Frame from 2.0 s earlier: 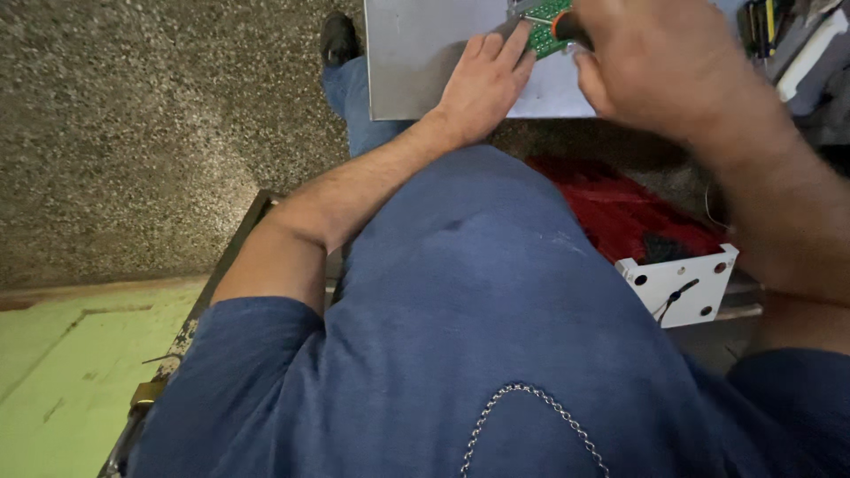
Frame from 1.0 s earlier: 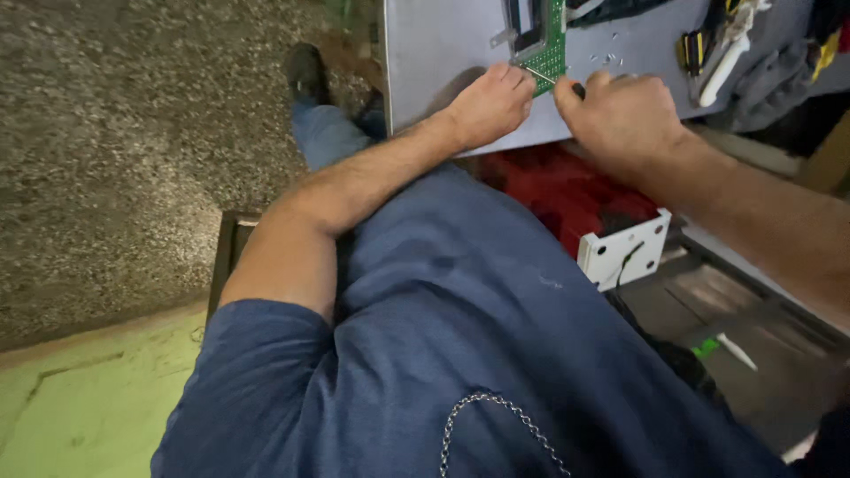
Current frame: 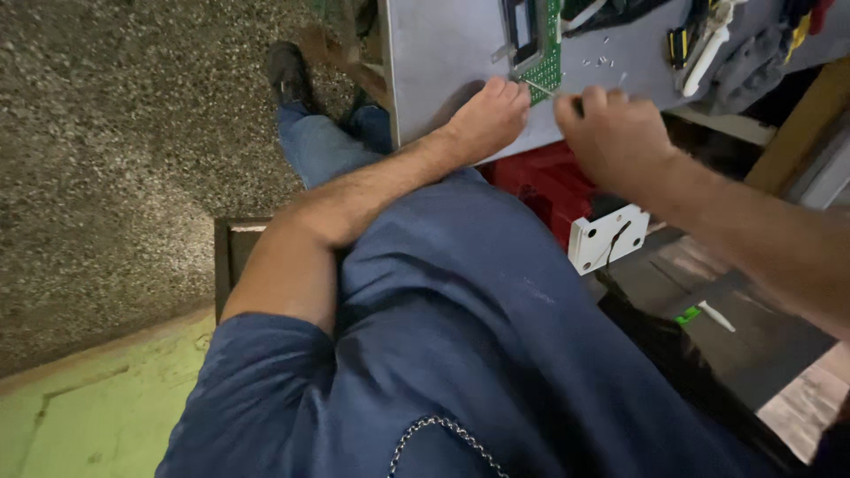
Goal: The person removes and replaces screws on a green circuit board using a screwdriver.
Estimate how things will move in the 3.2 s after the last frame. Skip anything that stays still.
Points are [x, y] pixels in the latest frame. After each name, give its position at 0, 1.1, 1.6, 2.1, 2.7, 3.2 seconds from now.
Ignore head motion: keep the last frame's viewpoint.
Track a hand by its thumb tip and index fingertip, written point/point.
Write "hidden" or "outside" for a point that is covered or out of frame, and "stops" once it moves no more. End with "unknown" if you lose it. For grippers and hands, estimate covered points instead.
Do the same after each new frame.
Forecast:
screwdriver with orange and black handle: [562, 98] [616, 99] [580, 158] [569, 149] [570, 147] [579, 125]
left hand: [516, 112]/[517, 109] [506, 106]/[514, 95] [506, 101]/[518, 91] [516, 99]/[518, 91] [511, 99]/[518, 90] [512, 92]/[513, 87]
right hand: [588, 133]/[571, 97] [618, 116]/[616, 85] [580, 175]/[586, 149] [572, 170]/[575, 142] [580, 163]/[574, 138] [606, 138]/[589, 135]

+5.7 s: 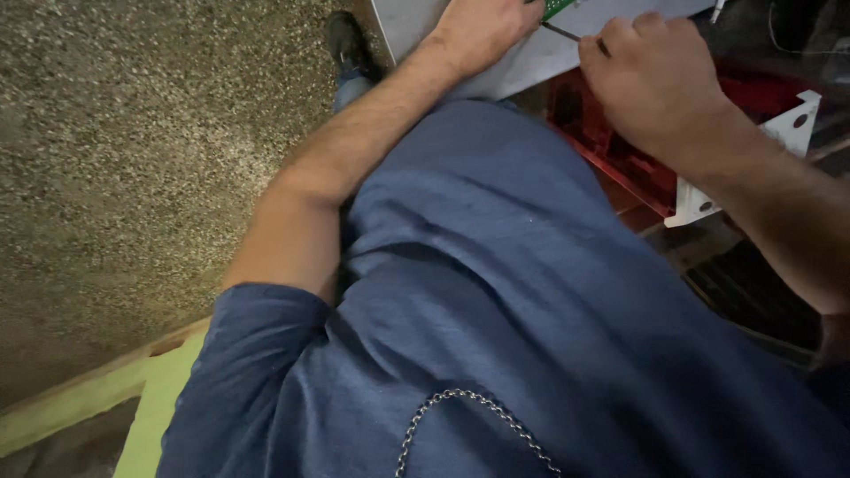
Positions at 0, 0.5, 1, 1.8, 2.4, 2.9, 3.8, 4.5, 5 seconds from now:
screwdriver with orange and black handle: [591, 42] [577, 30] [598, 33] [670, 52] [693, 29] outside outside outside outside
right hand: [600, 63]/[596, 47] [605, 56]/[591, 30] [605, 43]/[601, 40] [656, 64]/[670, 47] [669, 31]/[685, 38] [695, 1]/outside outside outside outside

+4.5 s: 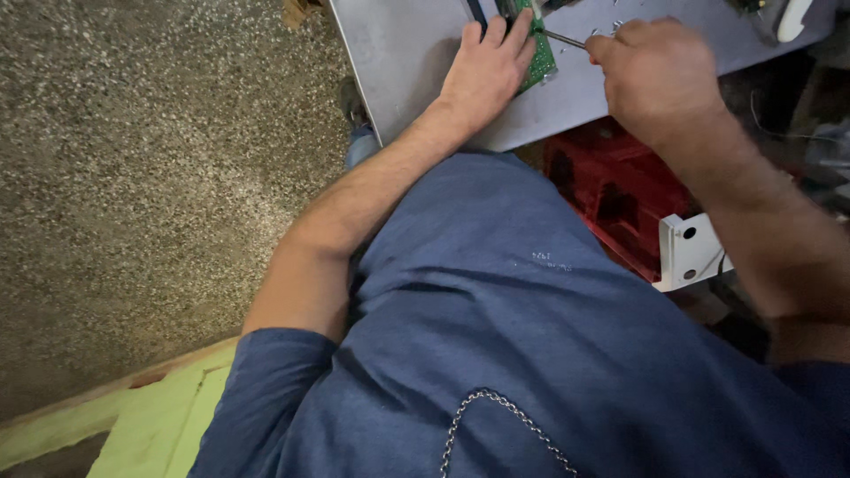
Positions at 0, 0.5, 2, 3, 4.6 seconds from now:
screwdriver with orange and black handle: [592, 50] [576, 33] [581, 47] [570, 38] hidden
left hand: [515, 60]/[527, 40] [515, 61]/[528, 41] [527, 73]/[528, 38] [528, 77]/[524, 31] [518, 85]/[528, 36]
right hand: [614, 66]/[593, 46] [598, 54]/[584, 45] [599, 61]/[583, 48] [597, 63]/[580, 37] unknown

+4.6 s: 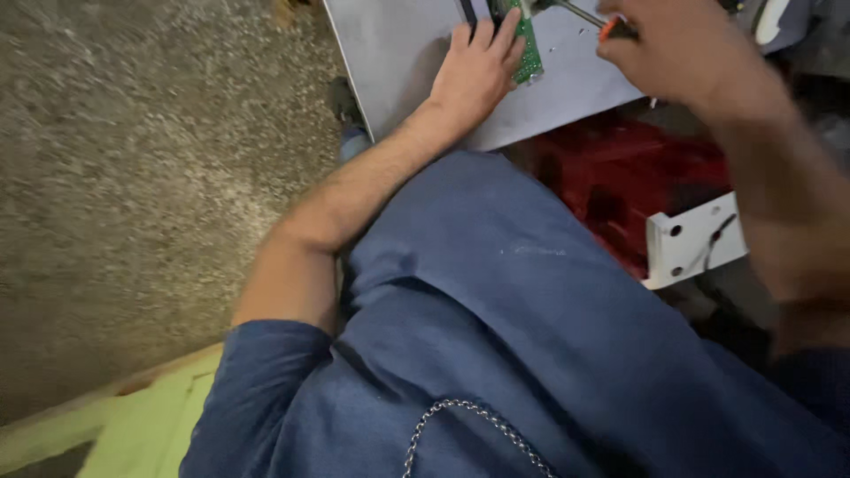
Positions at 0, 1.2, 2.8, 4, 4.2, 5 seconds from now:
left hand: [511, 82]/[521, 34] [516, 36]/outside [522, 35]/outside [513, 34]/outside [511, 35]/outside [507, 44]/outside

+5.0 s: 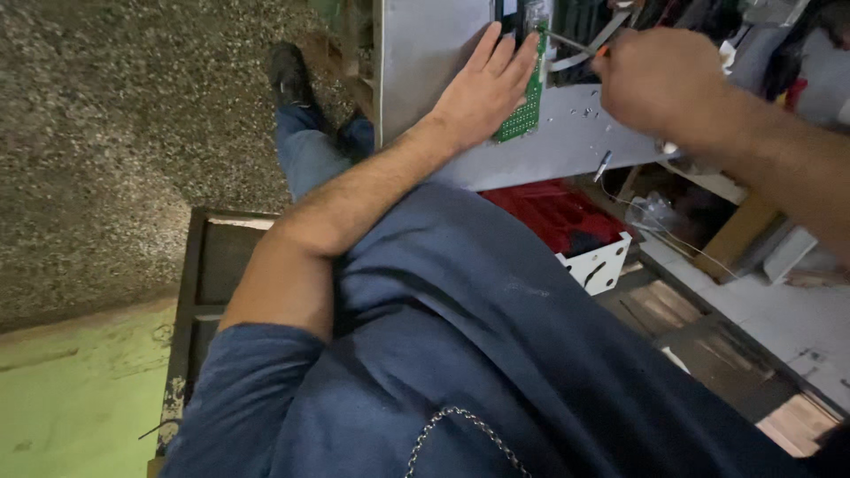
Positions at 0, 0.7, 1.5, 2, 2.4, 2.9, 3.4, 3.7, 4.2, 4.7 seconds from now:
screwdriver with orange and black handle: [599, 53] [592, 55] [578, 35] [585, 35] [628, 107] [580, 171] [579, 168] [554, 163] [546, 155] [548, 154]
left hand: [523, 95]/[541, 49] [521, 98]/[538, 48] [528, 95]/[542, 48] [530, 92]/[545, 46] [528, 95]/[544, 47] [542, 95]/[546, 78] [508, 147]/[509, 138] [509, 146]/[506, 141] [479, 160]/[478, 155] [465, 162]/[461, 153]
right hand: [614, 72]/[620, 67] [600, 71]/[610, 75] [610, 56]/[599, 50] [612, 51]/[601, 41] [639, 106]/[633, 113] [573, 174]/[573, 168] [570, 170]/[578, 169] [563, 173]/[552, 160] [544, 152]/[549, 145] [549, 98]/[554, 99]

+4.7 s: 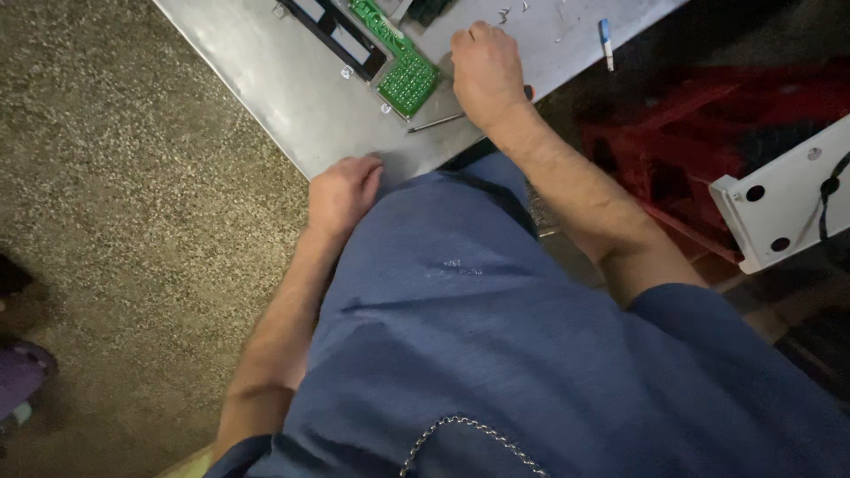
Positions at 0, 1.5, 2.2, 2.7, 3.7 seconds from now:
small metal screw: hidden [403, 168] [408, 166] [444, 84] [442, 77]
left hand: [379, 170]/[381, 164] [401, 164]/[401, 177] [406, 163]/[407, 169] [406, 137]/[406, 125] [435, 138]/[428, 87]
right hand: [457, 56]/[461, 53] [408, 165]/[409, 166] [416, 160]/[413, 159] [455, 88]/[455, 88] [449, 74]/[447, 75]

